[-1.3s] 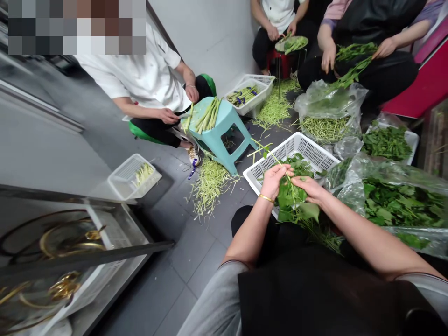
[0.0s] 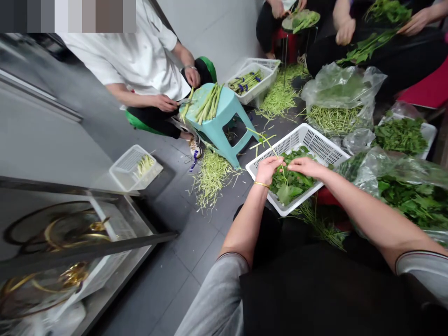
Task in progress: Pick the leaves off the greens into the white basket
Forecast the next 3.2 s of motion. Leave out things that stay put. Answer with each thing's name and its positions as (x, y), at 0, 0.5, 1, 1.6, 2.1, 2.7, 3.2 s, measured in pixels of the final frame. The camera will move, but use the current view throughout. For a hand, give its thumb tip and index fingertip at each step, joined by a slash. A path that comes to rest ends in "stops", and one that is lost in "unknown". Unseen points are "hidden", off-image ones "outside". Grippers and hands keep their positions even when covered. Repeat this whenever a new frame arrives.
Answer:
leafy green stalk: (283, 173) (283, 173) (294, 185) (268, 176) (292, 182) (300, 187) (274, 178)
left hand: (287, 159)/(284, 160) (281, 154)/(283, 158) (295, 183)/(290, 190) (273, 167)/(273, 174) (304, 188)/(298, 194) (300, 196)/(300, 191) (284, 184)/(280, 188)
right hand: (286, 167)/(289, 171) (284, 178)/(287, 185) (288, 200)/(297, 204) (305, 172)/(311, 183) (303, 172)/(304, 182) (301, 198)/(303, 197) (308, 163)/(313, 159)

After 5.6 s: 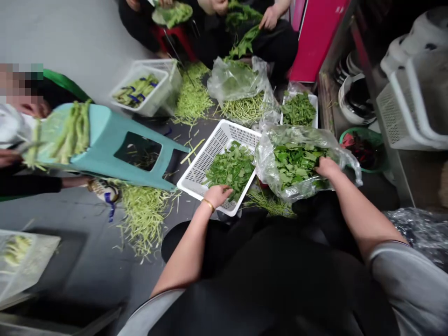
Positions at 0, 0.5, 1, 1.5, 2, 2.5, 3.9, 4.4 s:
small leafy sprig: hidden hidden hidden (286, 157) (242, 160) hidden hidden hidden
leafy green stalk: hidden hidden hidden hidden (314, 154) (321, 150) (258, 192) (259, 200)
left hand: (233, 190)/(231, 191) (276, 196)/(277, 192) (297, 186)/(299, 179) (280, 154)/(279, 149) (242, 162)/(243, 155) (311, 153)/(313, 148) (261, 202)/(256, 182) (262, 195)/(259, 194)
right hand: (315, 167)/(319, 162) (328, 160)/(322, 157) (312, 158)/(307, 154) (304, 163)/(299, 145) (326, 151)/(323, 150) (348, 140)/(341, 139) (253, 187)/(259, 188) (261, 190)/(265, 196)

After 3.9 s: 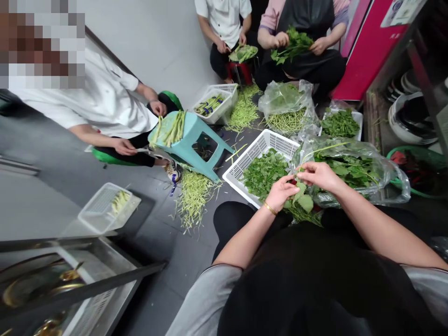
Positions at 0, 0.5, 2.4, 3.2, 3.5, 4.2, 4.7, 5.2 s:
leafy green stalk: hidden hidden hidden (357, 156) (338, 163) (298, 183) (294, 186) (305, 188)
left hand: (301, 189)/(296, 176) (304, 182)/(299, 183) (297, 198)/(296, 195) (350, 159)/(352, 154) (342, 152)/(338, 153) (297, 170)/(302, 176) (295, 172)/(300, 168) (299, 184)/(300, 185)
right hand: (296, 176)/(299, 179) (302, 181)/(304, 187) (344, 165)/(348, 164) (377, 150)/(369, 147) (353, 166)/(362, 151) (329, 157)/(328, 158) (289, 182)/(293, 183) (317, 183)/(316, 188)

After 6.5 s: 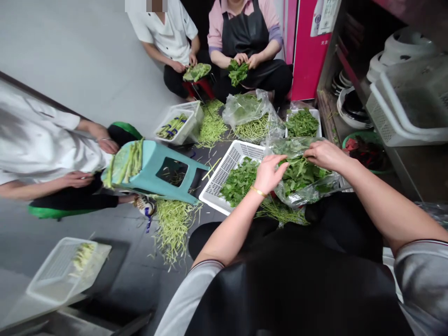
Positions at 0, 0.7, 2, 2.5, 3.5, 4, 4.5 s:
leafy green stalk: (295, 162) (285, 165) (210, 178) (209, 185) (209, 185) (206, 187) (203, 186)
left hand: (290, 164)/(290, 159) (284, 164)/(283, 167) (202, 188)/(208, 191) (204, 185)/(212, 186) (207, 184)/(211, 189) (201, 188)/(209, 190) (203, 184)/(208, 182)
right hand: (306, 158)/(303, 159) (297, 162)/(298, 161) (213, 169)/(216, 162) (207, 182)/(208, 173) (207, 187)/(211, 184) (210, 183)/(206, 176) (203, 188)/(207, 187)

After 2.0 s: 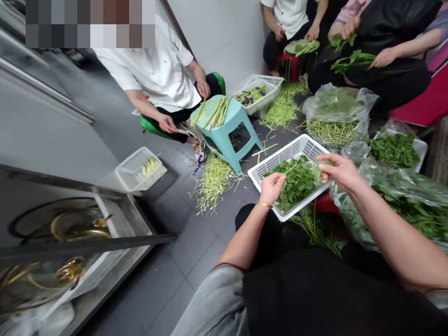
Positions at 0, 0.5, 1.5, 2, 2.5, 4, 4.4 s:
leafy green stalk: (301, 170) (292, 175) (287, 173) (286, 174) (282, 171) hidden hidden
leafy green stalk: hidden hidden hidden hidden hidden outside (417, 218)
left hand: (287, 175)/(287, 179) (289, 173)/(291, 176) (289, 173)/(287, 179) (285, 174)/(287, 179) (283, 171)/(286, 170) (377, 239)/(371, 238) (408, 221)/(395, 213)
right hand: (315, 164)/(315, 157) (295, 172)/(293, 162) (286, 175)/(287, 173) (292, 173)/(286, 163) (284, 174)/(284, 174) outside outside/(447, 197)

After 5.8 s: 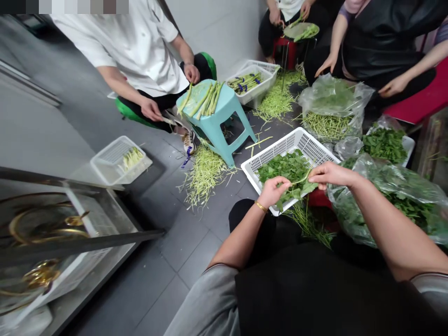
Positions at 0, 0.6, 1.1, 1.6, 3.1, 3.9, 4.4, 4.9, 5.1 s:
leafy green stalk: (298, 185) (291, 183) (301, 190) (282, 170) (289, 173) hidden hidden hidden hidden
leafy green stalk: hidden hidden hidden hidden hidden hidden hidden (385, 204) (402, 210)
left hand: (291, 183)/(290, 186) (292, 186)/(289, 177) (291, 186)/(291, 185) (276, 175)/(274, 176) (279, 167)/(283, 168) (319, 216)/(319, 215) (373, 230)/(371, 230) (387, 218)/(385, 219) (404, 208)/(407, 204)
right hand: (310, 179)/(311, 181) (293, 176)/(297, 180) (306, 186)/(306, 186) (329, 163)/(329, 166) (292, 175)/(292, 177) (404, 199)/(400, 201) (405, 215)/(398, 212) (411, 204)/(401, 201) (415, 205)/(403, 200)

